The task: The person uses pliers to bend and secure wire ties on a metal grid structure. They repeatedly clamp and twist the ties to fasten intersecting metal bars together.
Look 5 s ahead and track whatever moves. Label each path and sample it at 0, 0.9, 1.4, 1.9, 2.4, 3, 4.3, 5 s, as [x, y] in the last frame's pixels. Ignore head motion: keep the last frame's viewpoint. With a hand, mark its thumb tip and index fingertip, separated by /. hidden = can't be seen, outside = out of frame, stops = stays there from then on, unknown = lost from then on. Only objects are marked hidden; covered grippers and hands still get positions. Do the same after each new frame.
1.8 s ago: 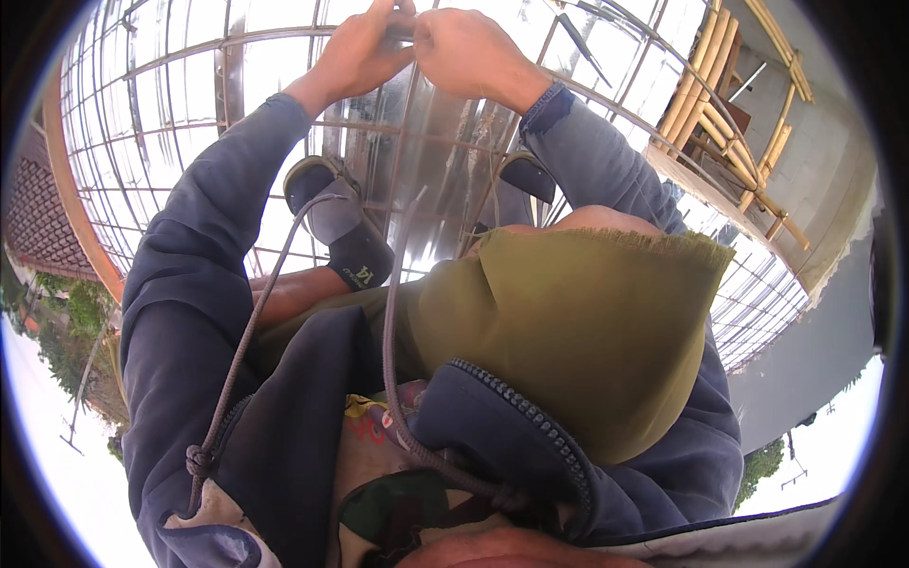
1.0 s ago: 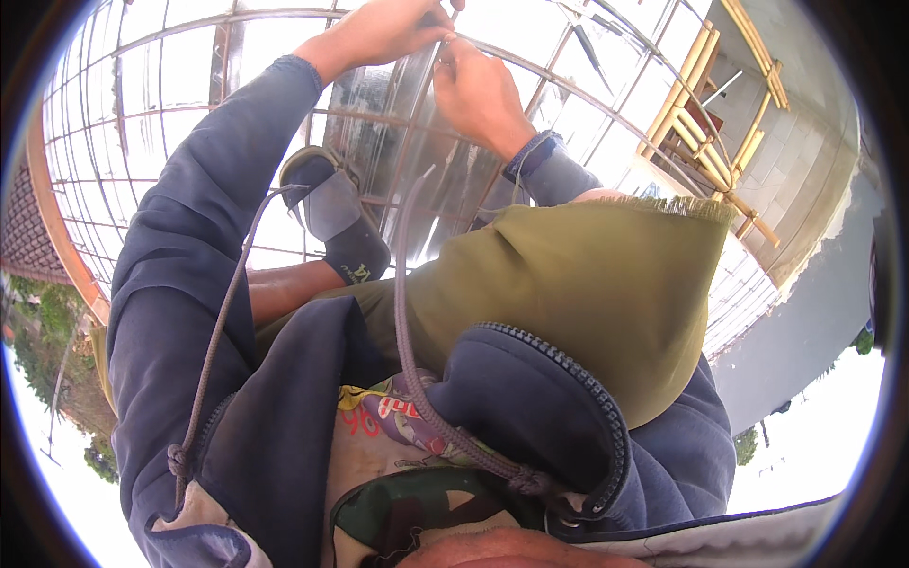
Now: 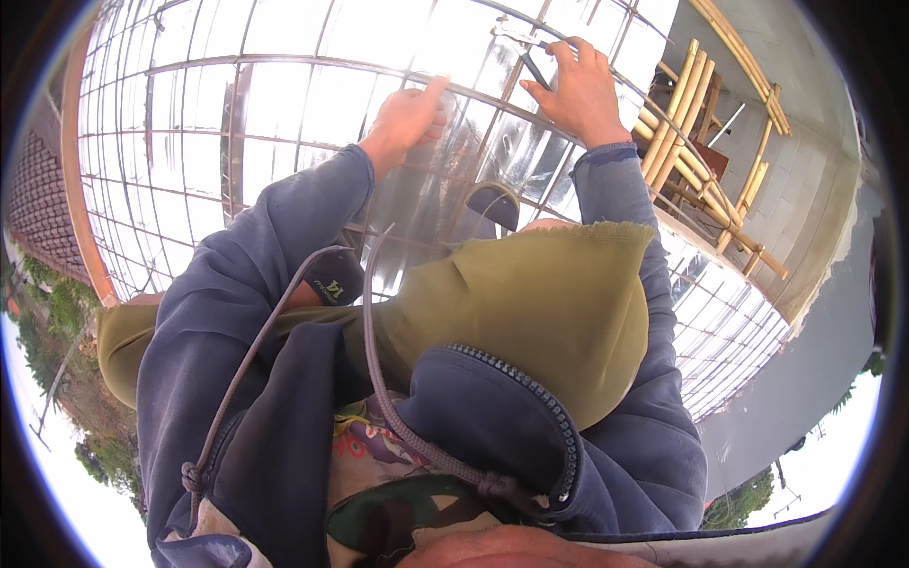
metal pliers with dark handles: [528, 60] [503, 52] [461, 53] [450, 62] [468, 63] [475, 52] [491, 96] [487, 89]
left hand: [447, 79]/[440, 107] [446, 81]/[461, 88] [479, 74]/[491, 73] [476, 71]/[489, 69] [435, 38]/[466, 35] [461, 38]/[483, 42] [466, 46]/[484, 67] [469, 54]/[472, 71]
right hand: [542, 77]/[553, 51] [512, 67]/[520, 61] [485, 58]/[491, 41] [472, 60]/[477, 47] [456, 84]/[484, 63] [479, 48]/[467, 28] [517, 124]/[537, 135] [500, 110]/[544, 78]

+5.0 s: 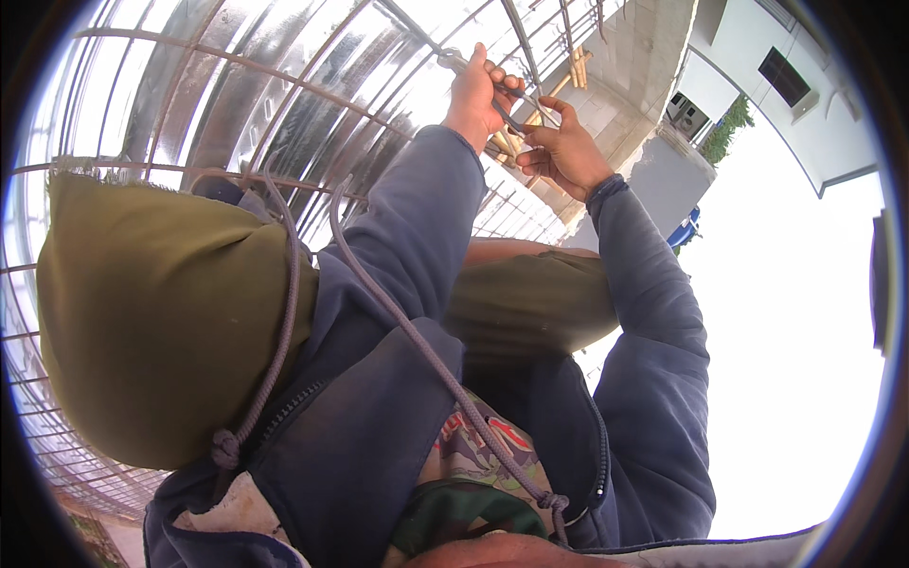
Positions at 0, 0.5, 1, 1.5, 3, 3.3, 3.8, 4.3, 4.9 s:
metal pliers with dark handles: [491, 88] [490, 93] [506, 73] [501, 72] [503, 77] [486, 65] [463, 82] [477, 76] [472, 62]
left hand: [476, 45]/[487, 69] [481, 49]/[489, 71] [475, 46]/[499, 58] [467, 49]/[493, 59] [476, 68]/[484, 74] [446, 61]/[456, 66] outside unknown
right hand: [531, 128]/[542, 104] [566, 163]/[557, 164] [538, 94]/[548, 72] [528, 89]/[536, 92] [502, 102]/[495, 110] [488, 90]/[465, 95] [470, 103]/[474, 84] [485, 100]/[487, 85] [481, 87]/[477, 72]

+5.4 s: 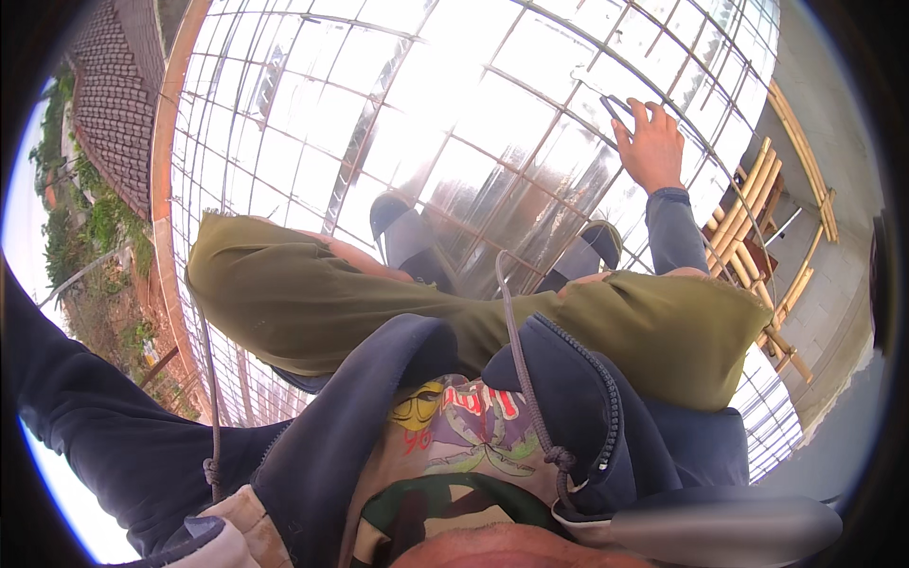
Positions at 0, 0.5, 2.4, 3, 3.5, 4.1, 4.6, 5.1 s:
thin tie wire: hidden hidden hidden hidden hidden [496, 156] [452, 111] [450, 91]
right hand: [620, 121]/[632, 100] [657, 264]/[652, 288] unknown

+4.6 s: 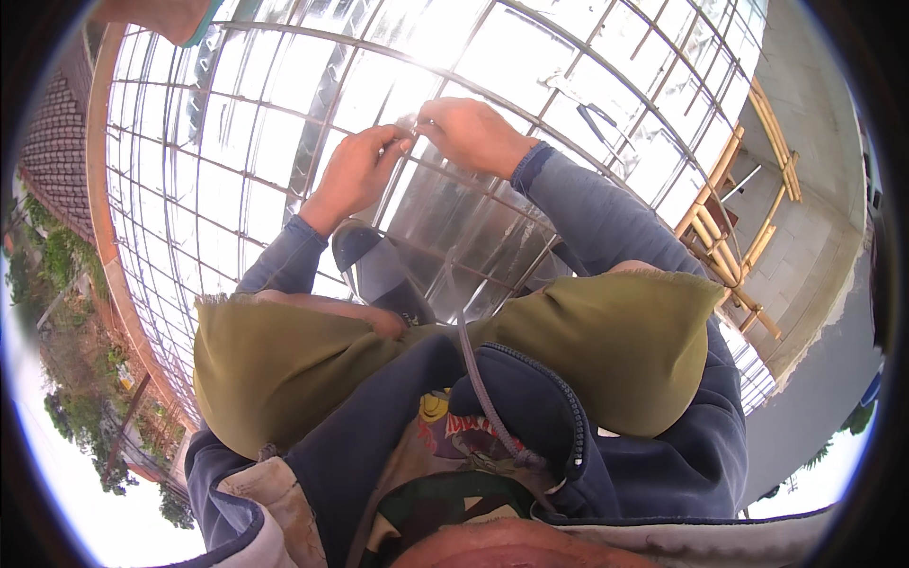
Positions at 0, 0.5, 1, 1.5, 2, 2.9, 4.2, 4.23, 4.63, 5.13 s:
thin tie wire: [413, 128] [407, 96] [430, 76] [455, 75] [452, 82] [460, 84] hidden hidden hidden [444, 77]
left hand: [404, 145]/[403, 137] [394, 105]/[399, 102] [421, 85]/[425, 85] [442, 83]/[439, 79] [449, 88]/[442, 78] [456, 88]/[444, 86] [460, 82]/[449, 79] [458, 83]/[449, 80] [448, 85]/[442, 76] [434, 88]/[431, 83]
right hand: [427, 131]/[427, 122] [472, 62]/[467, 52] [436, 49]/[447, 50] [472, 82]/[473, 80] [470, 115]/[466, 109] [476, 98]/[484, 88] [484, 73]/[492, 67] [482, 71]/[491, 66] [474, 70]/[476, 58] [459, 83]/[454, 67]

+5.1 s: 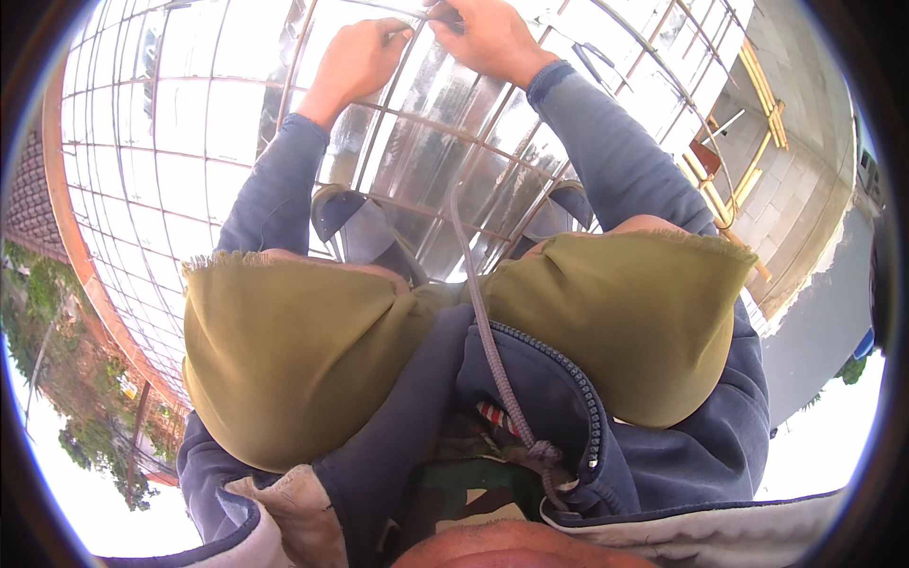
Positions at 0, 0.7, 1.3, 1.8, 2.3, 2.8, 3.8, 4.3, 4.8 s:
thin tie wire: [420, 20] hidden hidden [409, 14] [406, 13] [402, 13] hidden hidden hidden
left hand: [411, 31]/[406, 27] [424, 6]/[410, 11] [430, 33]/[413, 32] [399, 5]/[381, 9] [438, 42]/[427, 36] [399, 13]/[382, 17] [385, 39]/[381, 33] outside outside
right hand: [438, 24]/[431, 9] [461, 36]/[444, 10] [503, 34]/[492, 23] [440, 32]/[428, 19] [443, 28]/[420, 22] [438, 31]/[419, 23] [443, 24]/[421, 16] [454, 28]/[445, 16] [575, 51]/[589, 46]

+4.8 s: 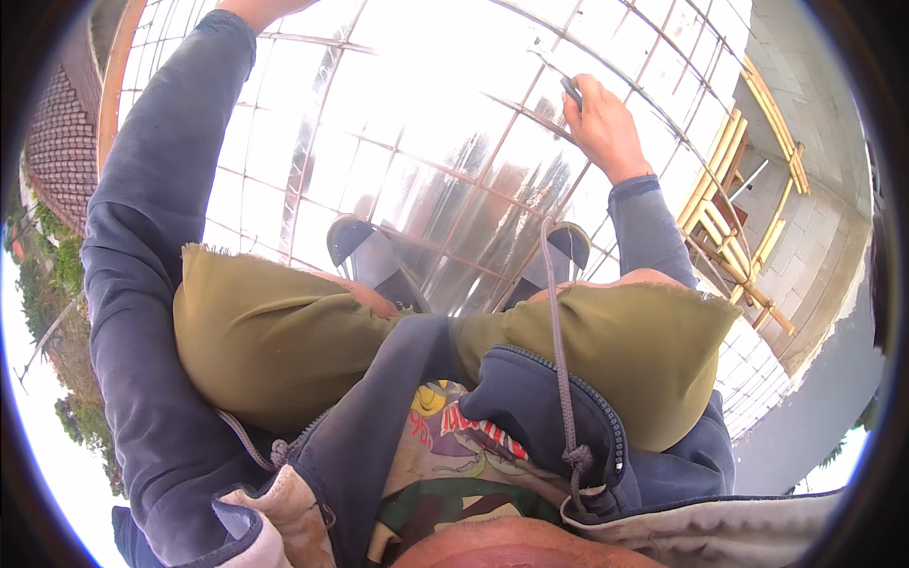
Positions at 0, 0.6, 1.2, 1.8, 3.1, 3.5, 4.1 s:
metal pliers with dark handles: [568, 87] [493, 65] [459, 94] [517, 59] [450, 56] [491, 44] [513, 36]
left hand: outside [313, 18]/outside [448, 128]/[464, 154] [434, 62]/[428, 51] [466, 78]/[485, 51] [497, 76]/[481, 61] [523, 54]/[503, 52]
right hand: [560, 95]/[573, 89] [483, 80]/[514, 90] [467, 98]/[489, 119] [559, 69]/[550, 67] [470, 52]/[458, 41] outside outside

